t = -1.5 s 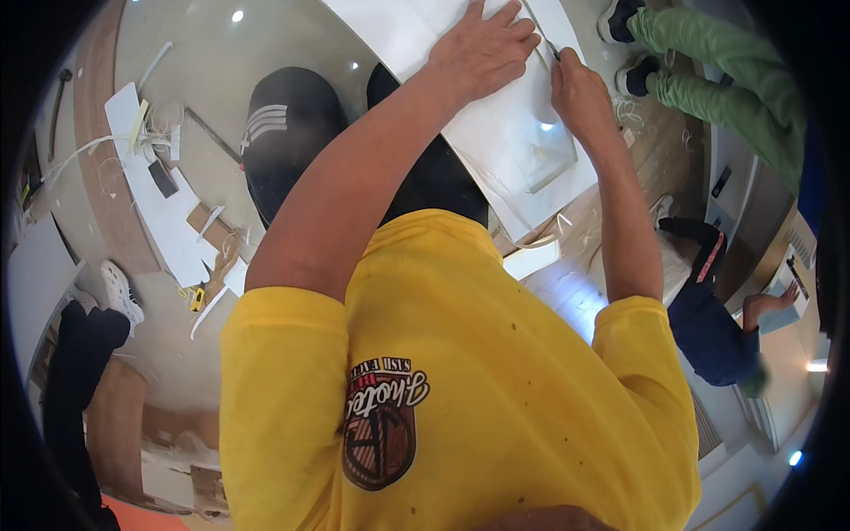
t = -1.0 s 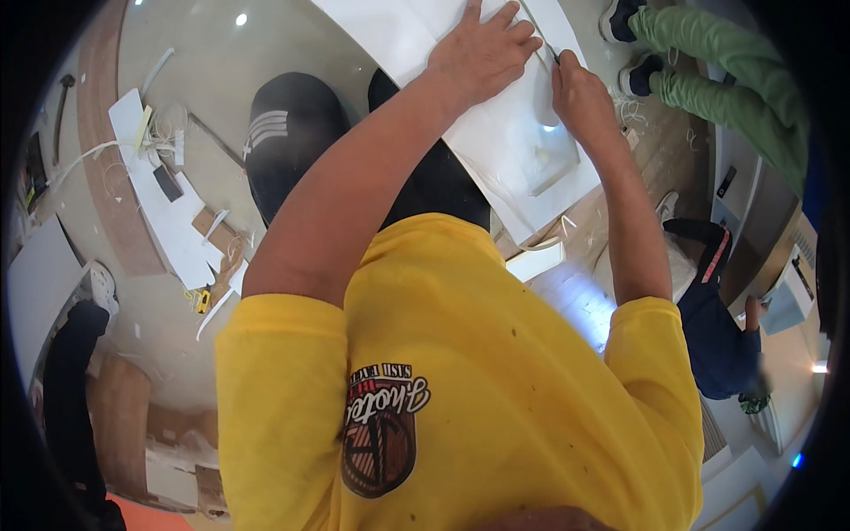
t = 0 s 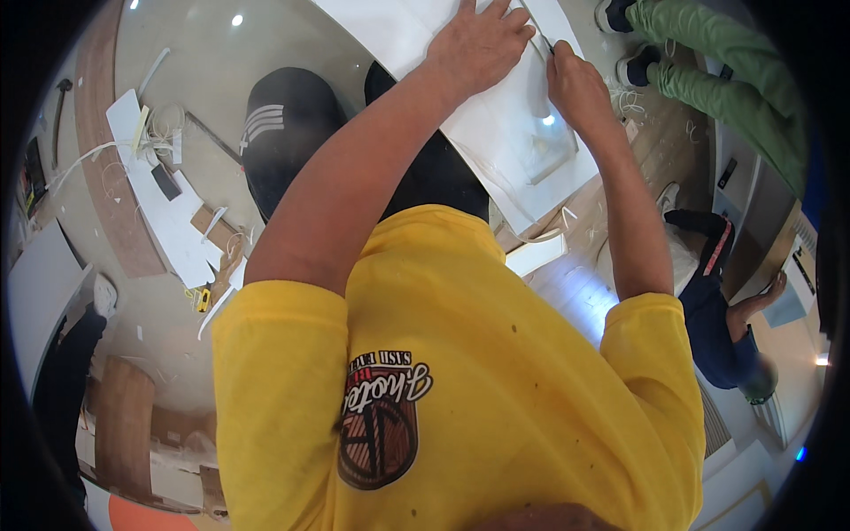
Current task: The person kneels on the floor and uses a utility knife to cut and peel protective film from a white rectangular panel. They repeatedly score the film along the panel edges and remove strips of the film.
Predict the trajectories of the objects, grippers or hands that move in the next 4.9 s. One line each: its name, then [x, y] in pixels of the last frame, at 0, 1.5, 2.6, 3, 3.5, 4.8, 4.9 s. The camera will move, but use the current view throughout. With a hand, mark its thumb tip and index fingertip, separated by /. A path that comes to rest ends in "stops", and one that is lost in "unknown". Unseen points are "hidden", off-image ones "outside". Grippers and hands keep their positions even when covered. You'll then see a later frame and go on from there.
white rectangular panel: [475, 100] [410, 21] [411, 18] [410, 13] [410, 15] [440, 46] [441, 41]
black and yellow utility knife: [551, 50] [557, 100] [556, 109] [565, 105] [558, 121] [568, 104] [567, 103]
long narrow strip of film: [533, 21] outside outside outside outside [509, 8] [511, 8]
left hand: [514, 44]/[520, 29] outside outside outside outside [492, 12]/outside [490, 6]/outside
right hand: [552, 62]/[559, 66] [547, 73]/[550, 79] [548, 79]/[545, 91] [560, 72]/[553, 86] [566, 74]/[555, 81] [561, 65]/[560, 80] [558, 65]/[558, 79]

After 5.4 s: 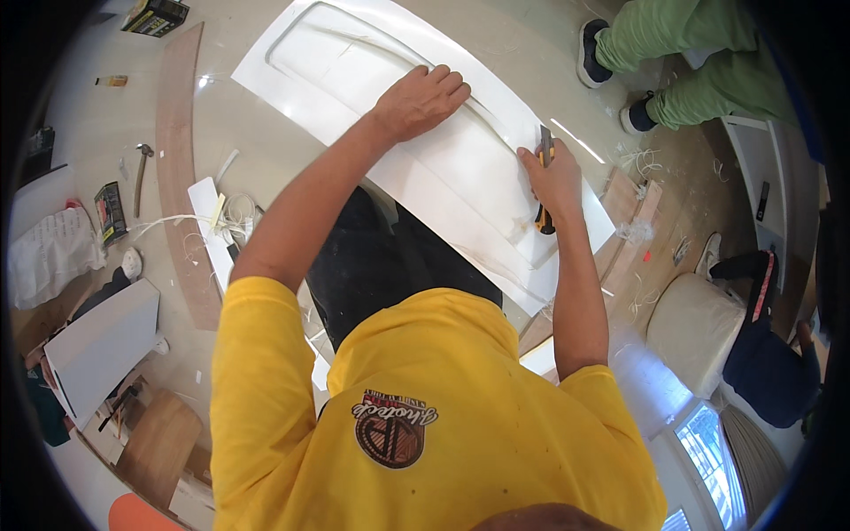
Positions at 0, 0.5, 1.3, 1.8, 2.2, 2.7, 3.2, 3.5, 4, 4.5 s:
white rectangular panel: [432, 143] [432, 143] [419, 117] [410, 115] [400, 124] [373, 101] [361, 80] stops
black and yellow utility knife: [546, 179] [535, 151] [548, 176] [525, 222] [473, 159] [481, 63] outside outside outside outside
long narrow strip of film: [470, 101] [471, 114] [393, 173] [385, 187] [427, 82] [332, 107] [351, 109] [359, 108] [346, 110] [347, 112]
left hand: [449, 101]/[456, 94] [446, 122]/[451, 115] [453, 146]/[456, 111] [447, 152]/[442, 125] [416, 74]/[392, 74] [387, 59]/[361, 41] [382, 65]/[371, 50] [383, 66]/[378, 64] [382, 62]/[367, 52] [384, 65]/[367, 52]
right hand: [520, 151]/[541, 158] [497, 171]/[537, 154] [507, 178]/[547, 156] [516, 232]/[521, 202] [456, 169]/[473, 134] [456, 70]/[466, 58] outside outside outside outside

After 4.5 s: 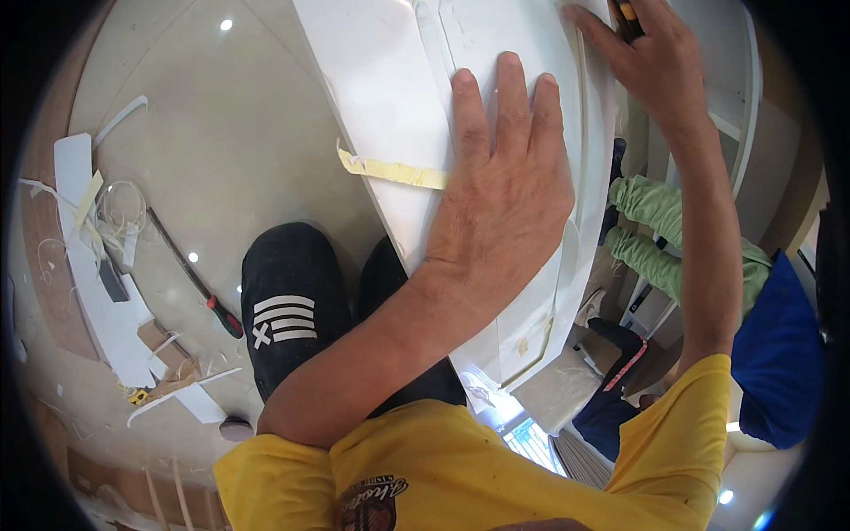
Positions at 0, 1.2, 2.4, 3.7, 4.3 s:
white rectangular panel: [491, 153] [487, 149] [519, 244] [517, 239] [504, 247]
black and yellow utility knife: [627, 19] [646, 28] hidden [598, 330] [484, 391]
long narrow strip of film: [418, 177] [408, 169] [558, 213] [558, 201] [532, 208]
left hand: [538, 172]/[528, 123] [537, 163]/[529, 133] [548, 151]/[538, 101] [515, 188]/[535, 167] [470, 214]/[375, 148]
right hand: [578, 3]/outside [609, 10]/outside [625, 205]/[627, 188] [585, 317]/[599, 314] [491, 361]/[491, 362]

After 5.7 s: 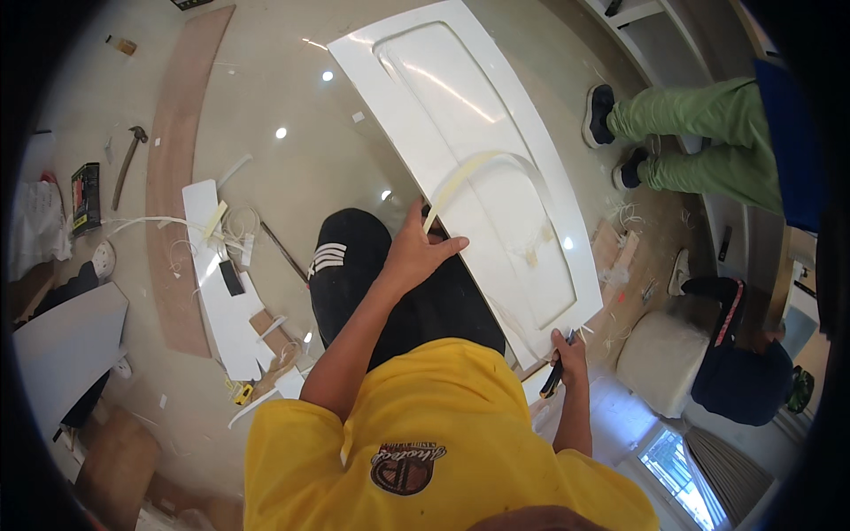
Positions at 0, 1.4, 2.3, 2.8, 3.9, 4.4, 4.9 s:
white rectangular panel: [481, 179] [401, 143] [364, 74] [373, 65] [382, 62] [383, 65] [373, 71]
black and yellow utility knife: [558, 368] [548, 324] [531, 174] [505, 77] outside outside [491, 39]
long narrow strip of film: [485, 157] [359, 75] outside [422, 46] hidden hidden hidden
left hand: [461, 234]/[426, 203] [330, 162]/[312, 143] outside outside [378, 2]/outside [392, 10]/outside [399, 23]/[395, 10]
right hand: [551, 332]/[556, 339] [555, 272]/[552, 278] [399, 72]/[408, 52] [486, 42]/[491, 50] outside outside [458, 12]/[475, 11]

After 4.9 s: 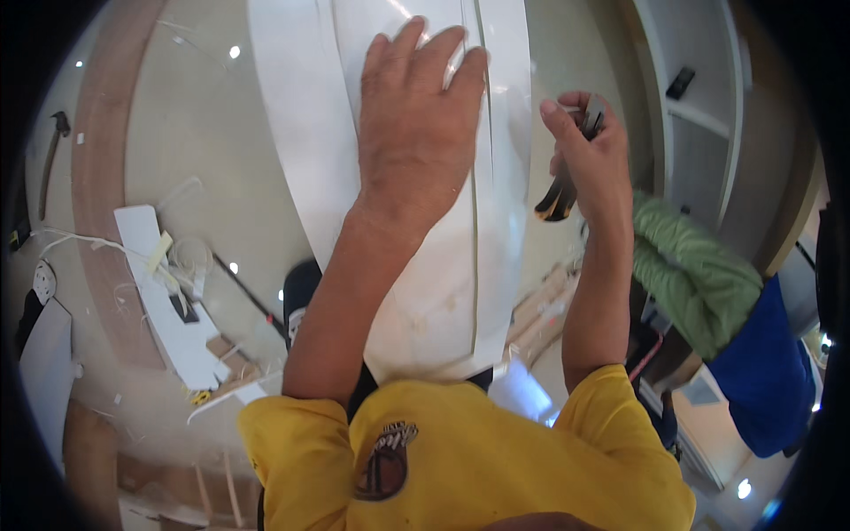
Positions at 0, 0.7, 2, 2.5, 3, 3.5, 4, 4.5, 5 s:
white rectangular panel: [405, 173] [395, 226] [463, 248] [464, 252] [448, 257] [441, 250] [445, 251] [453, 259] [461, 261]
black and yellow utility knife: [571, 166] [494, 380] hidden hidden [525, 335] [546, 271] [543, 281] [539, 292] [540, 246]
left hand: [471, 96]/[474, 66] [371, 271]/[335, 247] [354, 490]/[343, 463] [439, 383]/[441, 368] [482, 215]/[507, 200] [480, 207]/[506, 198] [478, 205]/[501, 191] [493, 239]/[506, 212] [501, 245]/[513, 215]
right hand: [555, 107]/[567, 97] [484, 356]/[493, 347] [479, 312]/[483, 275] [487, 337]/[500, 310] [527, 317]/[526, 307] [541, 270]/[544, 253] [490, 317]/[498, 289] [537, 284]/[537, 274] [540, 255]/[542, 243]

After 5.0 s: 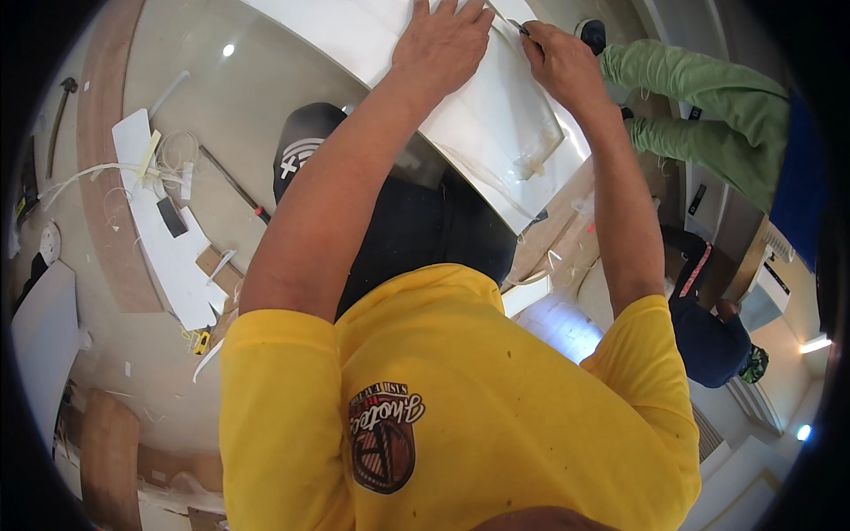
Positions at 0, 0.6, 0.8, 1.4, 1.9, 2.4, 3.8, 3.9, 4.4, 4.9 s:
black and yellow utility knife: [525, 33] [519, 30] [517, 32] [519, 29] [519, 31] [524, 45] [560, 63] [562, 81] [529, 52] [524, 46]
left hand: [479, 32]/[483, 8] [479, 35]/[492, 14] [480, 37]/[489, 15] [483, 39]/[495, 19] [481, 42]/[493, 22] [482, 48]/[496, 30] [476, 50]/[492, 27] [476, 54]/[491, 28] [493, 67]/[501, 34] [490, 68]/[501, 36]
right hand: [526, 38]/[527, 35] [528, 41]/[529, 41] [533, 46]/[532, 47] [530, 44]/[532, 46] [530, 49]/[532, 48] [535, 59]/[538, 58] [552, 69]/[559, 74] [552, 74]/[558, 80] [533, 58]/[535, 62] [534, 59]/[535, 59]

